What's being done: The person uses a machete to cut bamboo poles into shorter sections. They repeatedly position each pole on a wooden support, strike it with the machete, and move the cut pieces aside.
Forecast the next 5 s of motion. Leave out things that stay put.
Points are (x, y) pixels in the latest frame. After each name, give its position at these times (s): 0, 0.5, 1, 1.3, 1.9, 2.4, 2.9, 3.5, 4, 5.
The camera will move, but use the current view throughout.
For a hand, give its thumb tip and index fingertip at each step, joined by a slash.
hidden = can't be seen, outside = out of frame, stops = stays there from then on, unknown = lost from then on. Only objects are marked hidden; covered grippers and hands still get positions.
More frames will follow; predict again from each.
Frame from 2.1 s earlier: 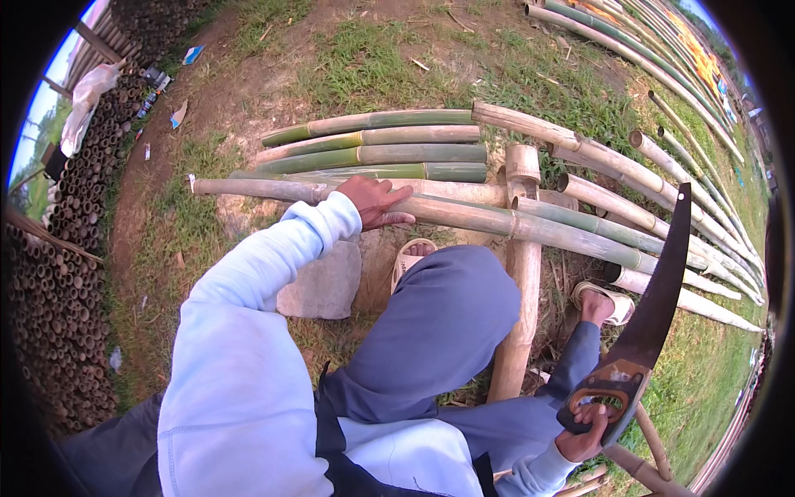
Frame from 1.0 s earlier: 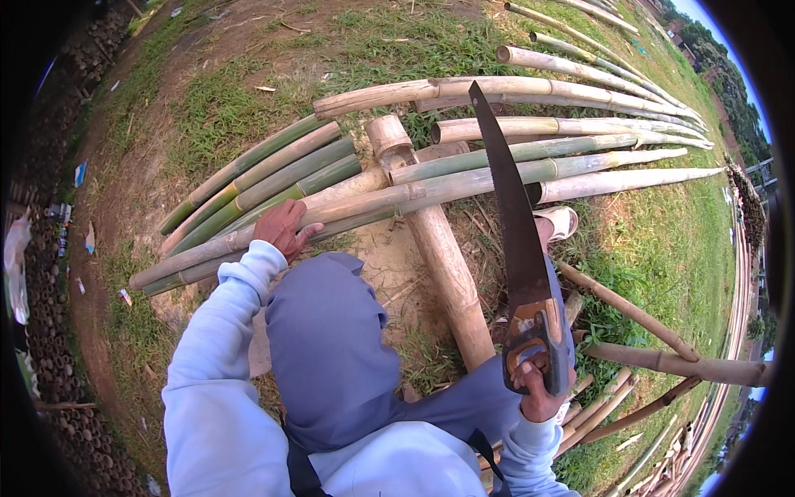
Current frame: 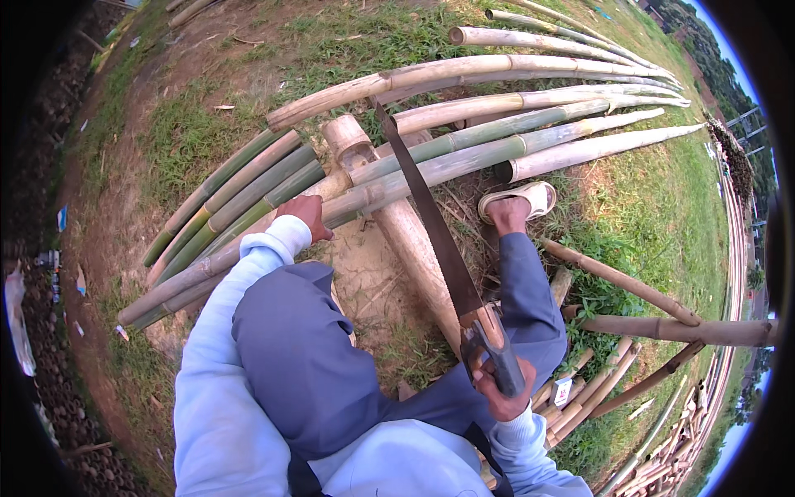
hand saw with wooden handle: (452, 267) (425, 274) (395, 277) (404, 296) (398, 275) (393, 264) (386, 260) (381, 257) (390, 264) (409, 290)
short tan bamboo piece: (238, 252) (229, 256) (232, 256) (227, 258) (225, 257) (228, 251) (250, 241) (222, 259) (230, 253) (232, 253)
left hand: (332, 236)/(314, 210) (310, 242)/(293, 225) (299, 247)/(285, 225) (299, 247)/(285, 224) (305, 247)/(287, 231) (306, 246)/(287, 228) (303, 247)/(287, 217) (303, 247)/(285, 224) (304, 241)/(284, 224) (301, 248)/(282, 223)
right hand: (477, 373)/(484, 375) (457, 381)/(462, 372) (420, 371)/(424, 361) (434, 394)/(439, 386) (427, 366)/(425, 348) (419, 360)/(422, 352) (406, 347)/(407, 335) (407, 349)/(413, 334) (415, 357)/(417, 339) (435, 379)/(435, 359)

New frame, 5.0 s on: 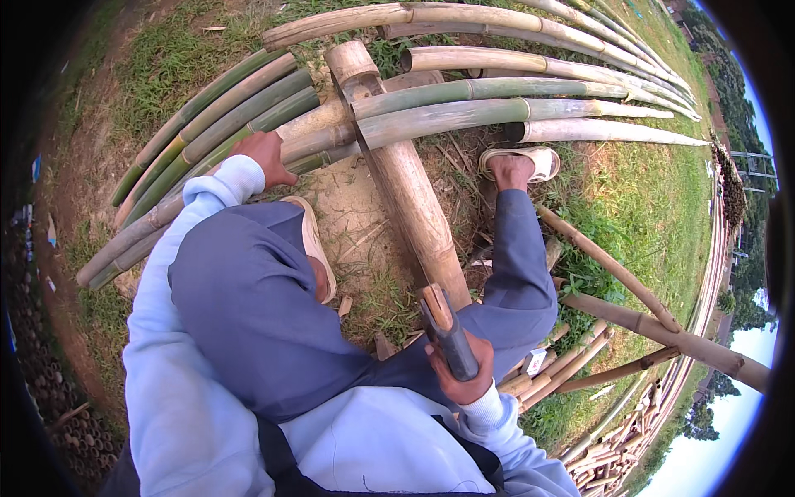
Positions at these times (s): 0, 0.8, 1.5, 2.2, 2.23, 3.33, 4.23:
hand saw with wooden handle: (410, 242) (390, 182) (419, 259) (385, 179) (385, 180) (417, 254) (383, 241)
short tan bamboo piece: (209, 186) (211, 181) (204, 188) (208, 186) (206, 188) (200, 156) (200, 156)
left hand: (288, 183)/(268, 153) (297, 178)/(276, 148) (294, 178)/(272, 155) (300, 180)/(275, 154) (300, 181)/(275, 155) (291, 184)/(276, 159) (270, 194)/(256, 156)
right hand: (429, 344)/(431, 322) (411, 289)/(418, 282) (444, 362)/(445, 339) (408, 278)/(415, 266) (401, 272)/(410, 260) (445, 364)/(450, 345) (409, 354)/(411, 338)

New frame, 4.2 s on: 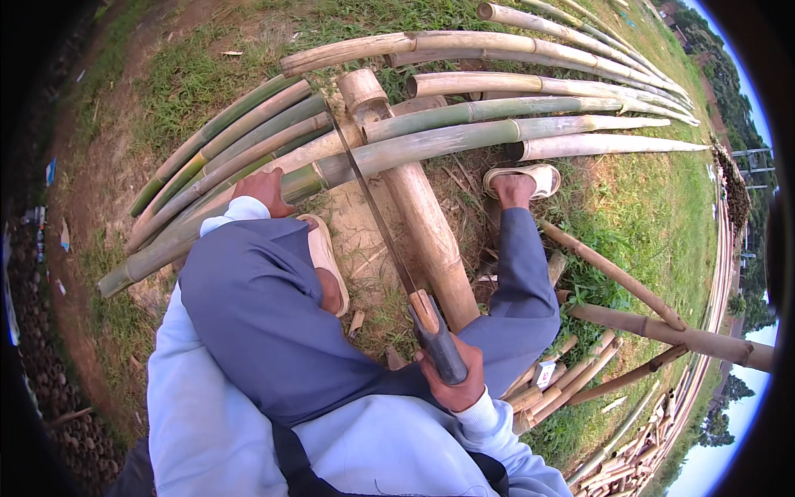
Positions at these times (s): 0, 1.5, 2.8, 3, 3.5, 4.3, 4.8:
hand saw with wooden handle: (395, 251) (394, 241) (396, 243) (383, 202) (383, 195) (415, 276) (418, 281)
right hand: (420, 357)/(422, 341) (423, 341)/(427, 327) (428, 342)/(428, 328) (406, 291)/(412, 283) (405, 284)/(411, 276) (449, 382)/(450, 362) (446, 385)/(447, 365)

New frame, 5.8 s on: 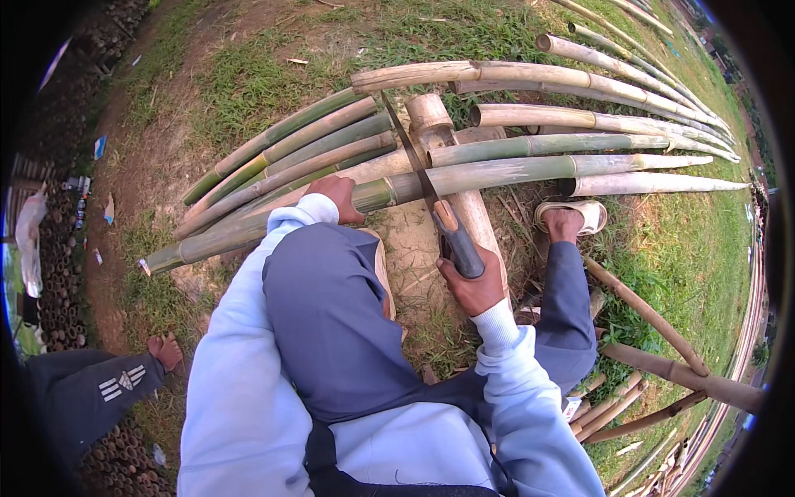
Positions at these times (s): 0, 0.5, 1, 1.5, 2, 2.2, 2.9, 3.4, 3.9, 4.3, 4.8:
hand saw with wooden handle: (429, 189) (422, 194) (450, 261) (433, 202) (433, 191) (449, 258) (464, 304) (455, 274) (433, 205) (436, 209) (454, 270)
right hand: (439, 264)/(447, 258) (425, 271)/(434, 263) (446, 344)/(457, 328) (434, 280)/(442, 272) (433, 261)/(442, 263) (459, 353)/(466, 334) (475, 405)/(481, 379) (467, 375)/(473, 348) (440, 281)/(449, 280) (448, 279)/(455, 279) (470, 363)/(473, 343)

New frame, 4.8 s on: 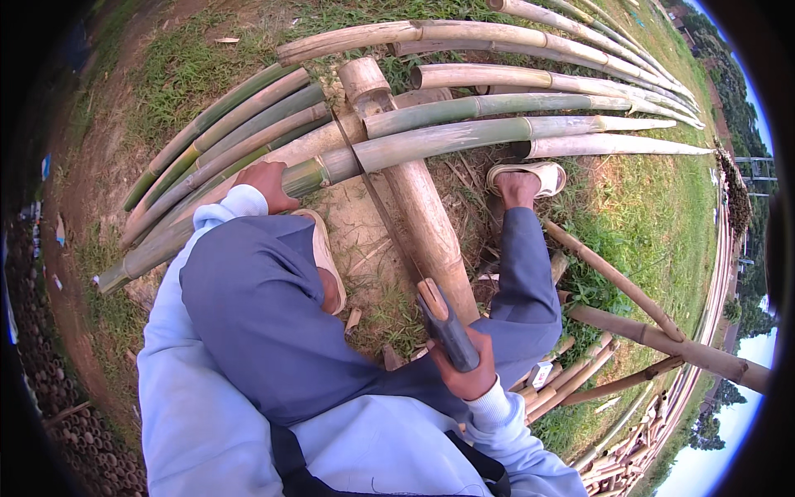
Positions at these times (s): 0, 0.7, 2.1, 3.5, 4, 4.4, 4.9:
hand saw with wooden handle: (402, 246) (384, 193) (372, 174) (407, 264) (398, 240) (475, 197) (494, 195)
long green bamboo pole: (462, 135) (468, 136) (480, 142) (457, 136) (465, 110) stops
short green bamboo section: hidden hidden hidden hidden (226, 203) (210, 135) (216, 127)
left hand: (293, 200)/(280, 170) (298, 200)/(286, 168) (294, 199)/(287, 163) (294, 204)/(284, 169) (270, 198)/(257, 161) (266, 118)/(265, 88) (330, 105)/(325, 90)
right hand: (430, 346)/(431, 324) (405, 274)/(411, 272) (387, 248)/(395, 241) (435, 360)/(435, 349) (429, 340)/(431, 330) (475, 324)/(477, 326) (481, 320)/(487, 319)

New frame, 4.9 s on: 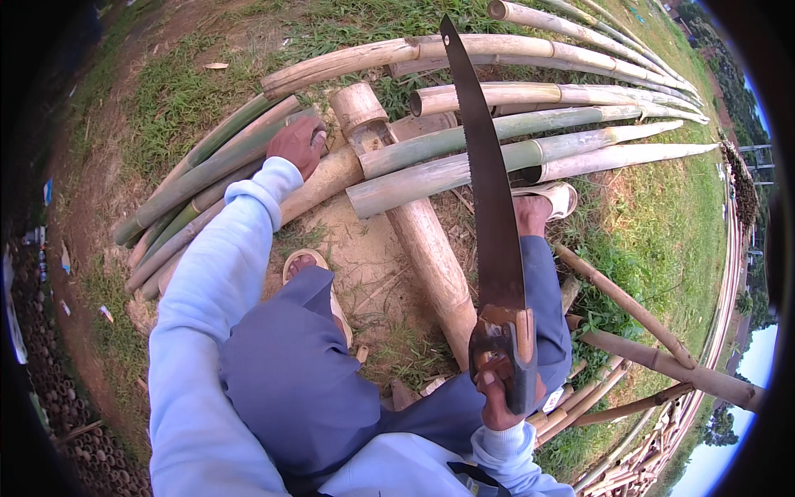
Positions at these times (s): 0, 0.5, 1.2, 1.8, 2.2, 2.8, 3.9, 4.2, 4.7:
hand saw with wooden handle: (499, 242) (621, 271) (638, 316) (631, 286) (594, 252) (581, 224) (600, 240) stops
short tan bamboo piece: (199, 224) (199, 224) (199, 224) (199, 224) (199, 224) (224, 205) (164, 262) (175, 270) (164, 273)
long green bamboo pole: (460, 170) (528, 162) (535, 158) (451, 179) (370, 202) (362, 199) stops
left hand: (322, 142)/(317, 125) (463, 195)/(468, 145) (479, 173)/(484, 144) (234, 257)/(232, 219) (185, 300)/(173, 265) (249, 197)/(246, 180) (279, 214)/(248, 192) (290, 220)/(260, 196) (262, 227)/(240, 207)
right hand: (485, 373)/(491, 372) (562, 383)/(562, 391) (585, 402)/(579, 411) (577, 394)/(574, 401) (548, 380)/(550, 385) (545, 370)/(542, 374) (559, 373)/(559, 375) (567, 368)/(565, 368) (564, 369)/(563, 367)

